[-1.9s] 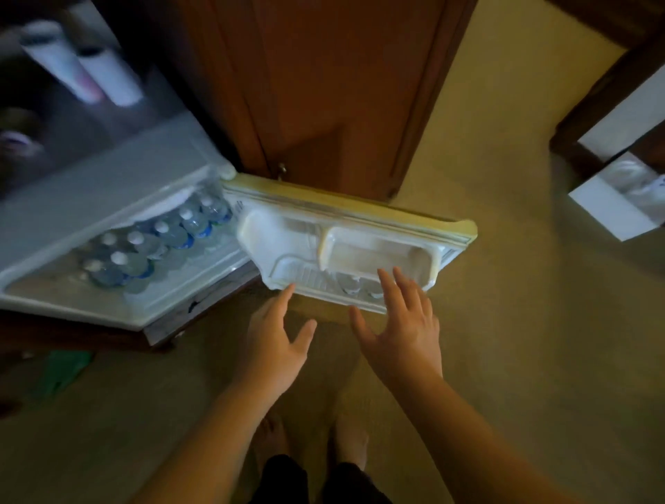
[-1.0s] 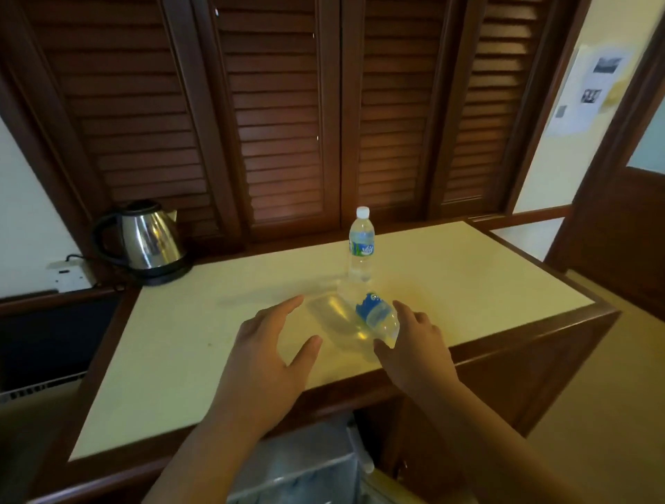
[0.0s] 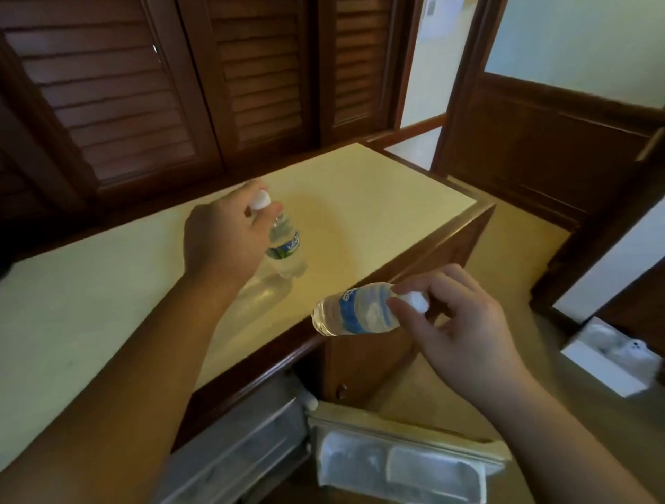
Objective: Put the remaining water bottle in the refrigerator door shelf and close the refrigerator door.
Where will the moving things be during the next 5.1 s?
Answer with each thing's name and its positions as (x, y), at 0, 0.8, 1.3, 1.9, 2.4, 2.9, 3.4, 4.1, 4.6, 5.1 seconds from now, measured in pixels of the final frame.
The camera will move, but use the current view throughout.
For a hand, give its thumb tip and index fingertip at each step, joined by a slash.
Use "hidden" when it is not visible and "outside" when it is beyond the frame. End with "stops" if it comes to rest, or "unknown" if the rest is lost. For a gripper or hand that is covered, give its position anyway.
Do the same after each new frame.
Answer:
water bottle with blue label: (364, 310) outside outside (355, 477) (361, 471) (375, 483) (376, 482) (383, 489) stops
water bottle with green and blue label: (281, 239) outside outside outside outside outside (354, 502) (369, 475) (368, 481) (365, 479)
left hand: (278, 203)/(267, 194) outside outside outside outside outside/(336, 500) (352, 485)/(347, 472) (370, 460)/(366, 451) (368, 474)/(366, 467) (367, 475)/(358, 443)
right hand: (397, 304)/(398, 291) outside (356, 489)/(351, 474) (359, 474)/(360, 460) (359, 467)/(367, 456) (377, 477)/(380, 480) (377, 473)/(385, 474) outside/(400, 500) (426, 440)/(433, 415) (425, 439)/(429, 423)

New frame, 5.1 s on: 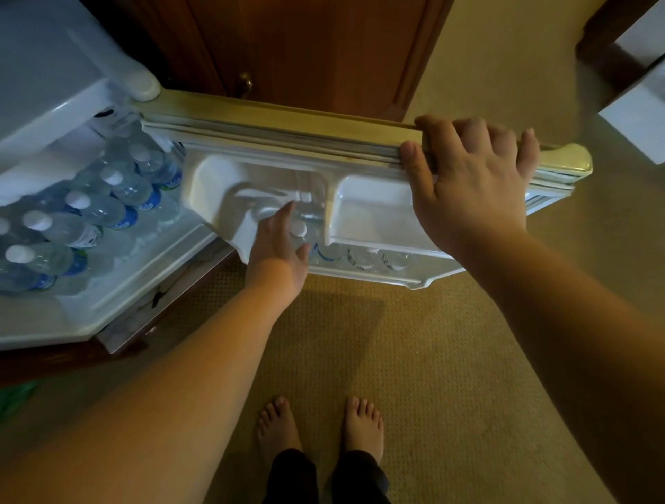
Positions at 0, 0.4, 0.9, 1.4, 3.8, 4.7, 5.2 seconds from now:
white mini refrigerator door with yellowish trim: (355, 195) (357, 210) (315, 279) (259, 317) (68, 260) (26, 270) (30, 267)
left hand: (306, 241)/(290, 199) (257, 301)/(215, 253) unknown
right hand: (414, 143)/(426, 123) (406, 161)/(424, 146) (341, 255)/(371, 259) (259, 333)/(306, 294) outside/(1, 270) outside outside

